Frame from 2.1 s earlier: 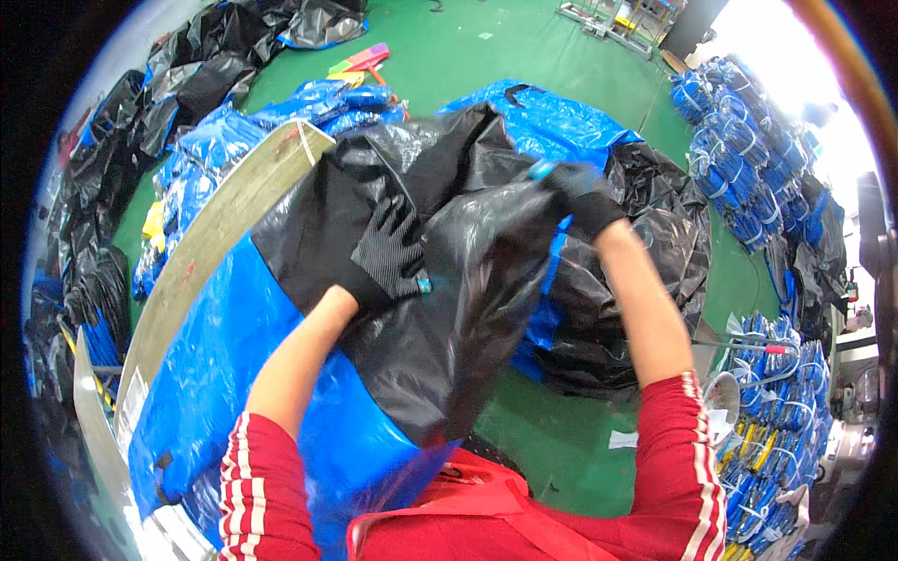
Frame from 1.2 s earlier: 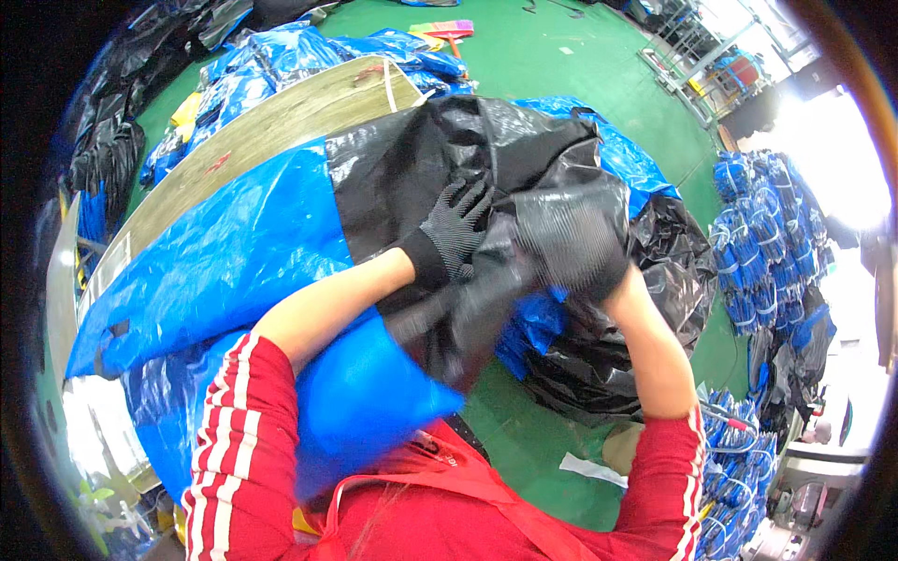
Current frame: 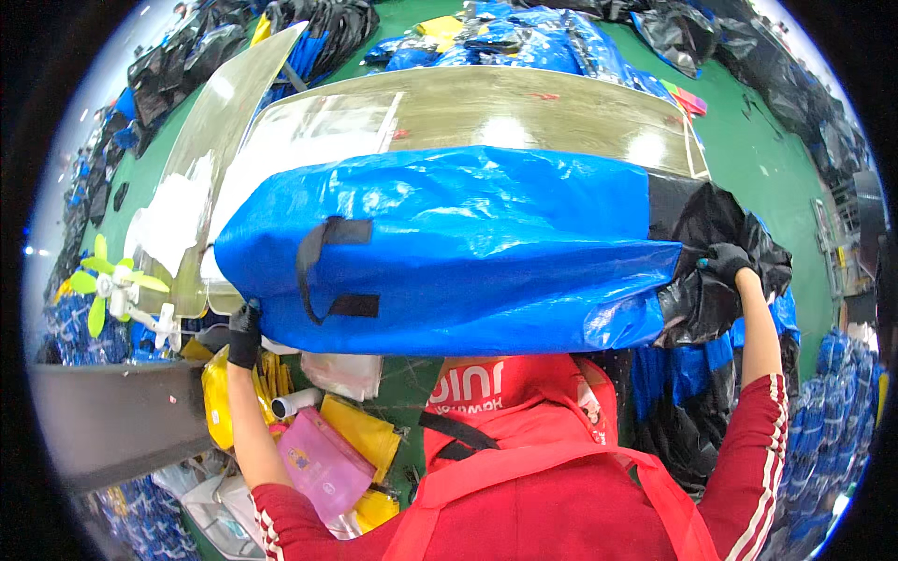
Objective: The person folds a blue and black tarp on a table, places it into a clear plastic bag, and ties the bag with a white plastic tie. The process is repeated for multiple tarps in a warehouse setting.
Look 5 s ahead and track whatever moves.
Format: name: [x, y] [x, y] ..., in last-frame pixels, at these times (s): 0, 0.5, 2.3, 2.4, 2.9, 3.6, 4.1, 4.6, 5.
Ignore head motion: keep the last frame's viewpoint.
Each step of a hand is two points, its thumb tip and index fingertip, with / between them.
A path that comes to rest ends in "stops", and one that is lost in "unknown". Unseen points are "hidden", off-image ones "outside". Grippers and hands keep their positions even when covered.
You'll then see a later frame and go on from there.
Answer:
blue and black tarp: [491, 252] [509, 259] [570, 245] [554, 248] [512, 246] [489, 241] [520, 254] [530, 248] [527, 253]
left hand: [256, 304]/[257, 306] [234, 268]/[237, 260] [586, 260]/[606, 253] [544, 251]/[562, 246] [279, 271]/[295, 260] [288, 256]/[300, 227] [287, 241]/[284, 239] [377, 231]/[369, 196] [336, 242]/[328, 208]
right hand: [699, 265]/[708, 251] [688, 267]/[692, 252] [634, 201]/[641, 203] [627, 206]/[635, 205] [662, 219]/[670, 215] [668, 218]/[676, 219] [672, 232]/[684, 241] [666, 232]/[675, 238] [607, 272]/[610, 233]

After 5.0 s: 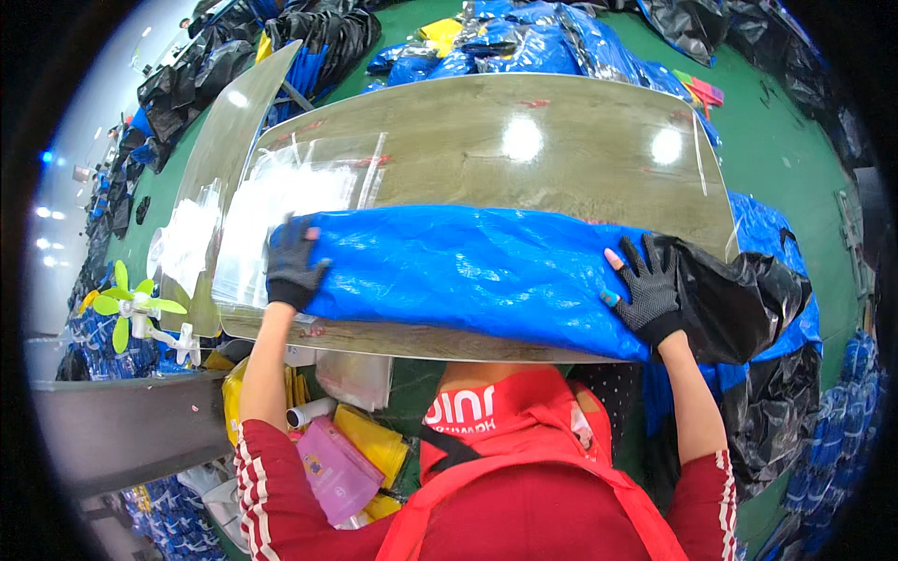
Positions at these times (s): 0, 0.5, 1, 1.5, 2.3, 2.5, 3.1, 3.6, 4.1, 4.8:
blue and black tarp: [519, 276] [583, 282] [634, 281] [641, 284] [633, 275] [668, 280] [622, 284] [557, 289] [542, 285] [499, 273]
left hand: [333, 268]/[324, 235] [526, 310]/[529, 255] [674, 318]/[683, 274] [702, 336]/[715, 275] [719, 360]/[749, 324] [729, 347]/[758, 299] [679, 334]/[702, 280] [667, 332]/[685, 292] [671, 334]/[679, 313] [531, 291]/[545, 250]
right hand: [605, 295]/[610, 251] [632, 297]/[639, 255] [774, 298]/[793, 280] [762, 336]/[761, 316] [751, 330]/[737, 315] [763, 334]/[772, 333] [757, 345]/[760, 333] [621, 319]/[638, 284] [614, 304]/[641, 276] [609, 273]/[648, 234]

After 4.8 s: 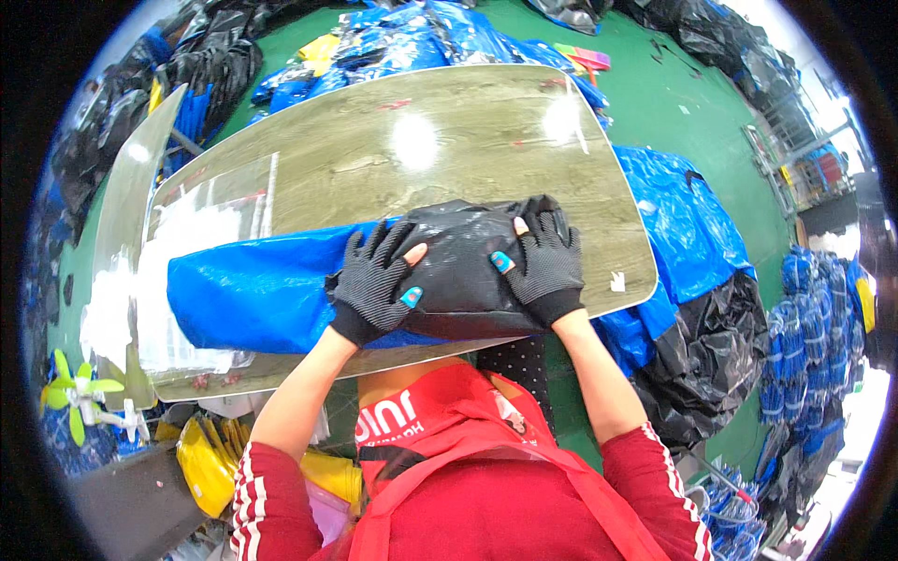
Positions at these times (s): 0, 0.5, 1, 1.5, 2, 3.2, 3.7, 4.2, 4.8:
blue and black tarp: [379, 280] [376, 279] [360, 274] [402, 256] [463, 240] [464, 265] [471, 304] [490, 264] [515, 298]
clear plastic bag: hidden [208, 277] [208, 277] [208, 277] [208, 277] [208, 277] [208, 277] [208, 277] [313, 246]
left hand: [414, 290]/[419, 247] [201, 288]/[190, 298] [174, 308]/[175, 288] [254, 216]/[277, 179] [557, 205]/[542, 188] [447, 198]/[432, 184] [469, 237]/[468, 205] [429, 317]/[427, 298] [395, 338]/[380, 294]
right hand: [490, 254]/[524, 206] [376, 279]/[376, 229] [340, 278]/[372, 247] [383, 269]/[388, 251] [372, 311]/[365, 290] [487, 165]/[486, 145] [520, 336]/[511, 300] [549, 273]/[542, 266] [565, 297]/[556, 273]

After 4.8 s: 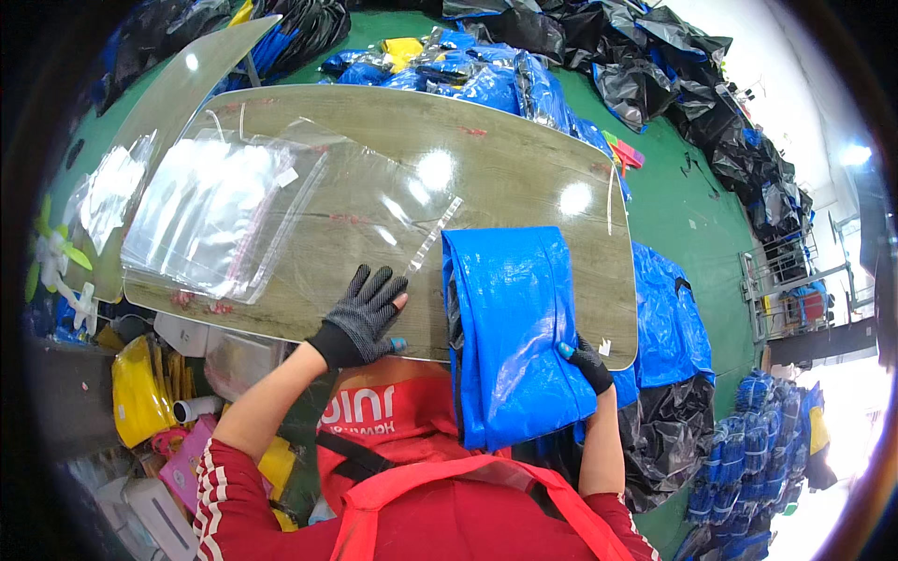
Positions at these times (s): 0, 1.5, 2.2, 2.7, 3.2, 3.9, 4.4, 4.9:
blue and black tarp: [515, 334] [501, 313] [393, 357] [403, 351] [401, 355] [434, 371] [441, 367] [474, 375]
clear plastic bag: [358, 217] [349, 217] [351, 209] [415, 187] [424, 202] [473, 255] [494, 243] [482, 276]
left hand: [400, 331]/[401, 287] [376, 258]/[367, 252] [360, 283]/[372, 255] [366, 290]/[372, 265] [351, 258]/[340, 244] [403, 324]/[392, 310] [378, 302]/[379, 279] [393, 358]/[393, 347]
right hand: [562, 344]/[555, 324] [552, 311]/[541, 294] [486, 244]/[466, 253] [488, 238]/[470, 242] [475, 303]/[478, 301] [483, 375]/[478, 364] [512, 303]/[523, 296] [523, 339]/[520, 315]

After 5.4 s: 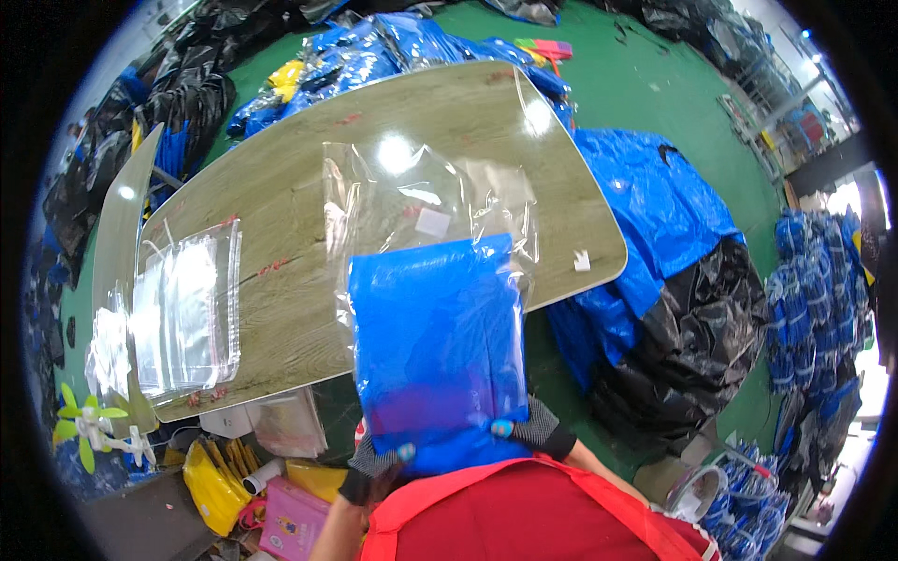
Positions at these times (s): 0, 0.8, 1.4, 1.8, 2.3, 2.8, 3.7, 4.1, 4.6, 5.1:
blue and black tarp: [439, 353] [456, 367] [449, 369] [440, 371] [367, 356] [357, 260] [418, 374] [399, 356] [387, 349] [376, 349]
clear plastic bag: [435, 280] [444, 326] [438, 352] [435, 357] [367, 360] [358, 282] [414, 356] [395, 339] [385, 332] [373, 335]
left hand: [406, 442]/[388, 397] [362, 397]/[349, 360] [356, 419]/[351, 391] [370, 420]/[375, 395] [374, 360]/[318, 287] [214, 272]/[225, 220] [332, 223]/[342, 229] [334, 236]/[348, 230] [333, 235]/[349, 234] [329, 237]/[344, 236]
right hand: [487, 424]/[484, 377] [474, 377]/[463, 339] [465, 381]/[463, 337] [495, 409]/[493, 350] [456, 371]/[431, 227] [512, 174]/[495, 155] [382, 244]/[395, 228] [357, 225]/[360, 221] [374, 176]/[373, 170] [345, 226]/[340, 216]

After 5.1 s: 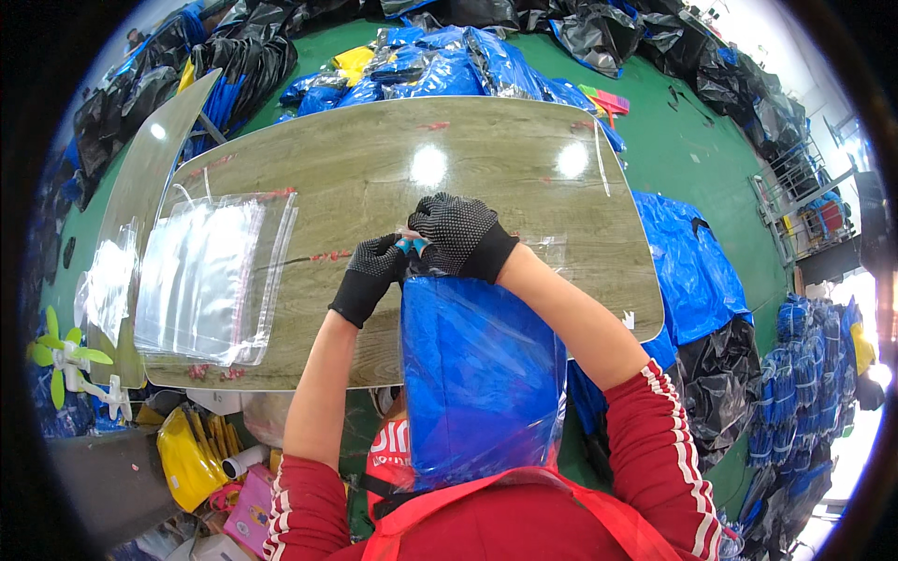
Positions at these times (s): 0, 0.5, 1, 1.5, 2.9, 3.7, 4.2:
blue and black tarp: [481, 376] [477, 375] [536, 362] [504, 379] [446, 369] [745, 159] [745, 159]
clear plastic bag: [481, 362] [478, 362] [526, 359] [504, 376] [449, 366] [745, 159] [745, 159]
thin white plastic strip: [526, 241] [580, 224] [623, 211] [569, 225] [569, 225] hidden hidden
blue and black tarp: [695, 323] [695, 323] [695, 323] [695, 323] [695, 323] [695, 267] [562, 319]
left hand: [407, 242]/[418, 245] [387, 236]/[396, 235] [508, 300]/[508, 278] [426, 288]/[425, 274] [367, 326]/[372, 326] [673, 276]/[669, 263] [240, 229]/[242, 213]
right hand: [429, 236]/[424, 224] [616, 141]/[620, 143] [539, 247]/[528, 249] [487, 287]/[498, 246] [662, 335]/[679, 322] [750, 378]/[757, 356] [506, 445]/[497, 434]

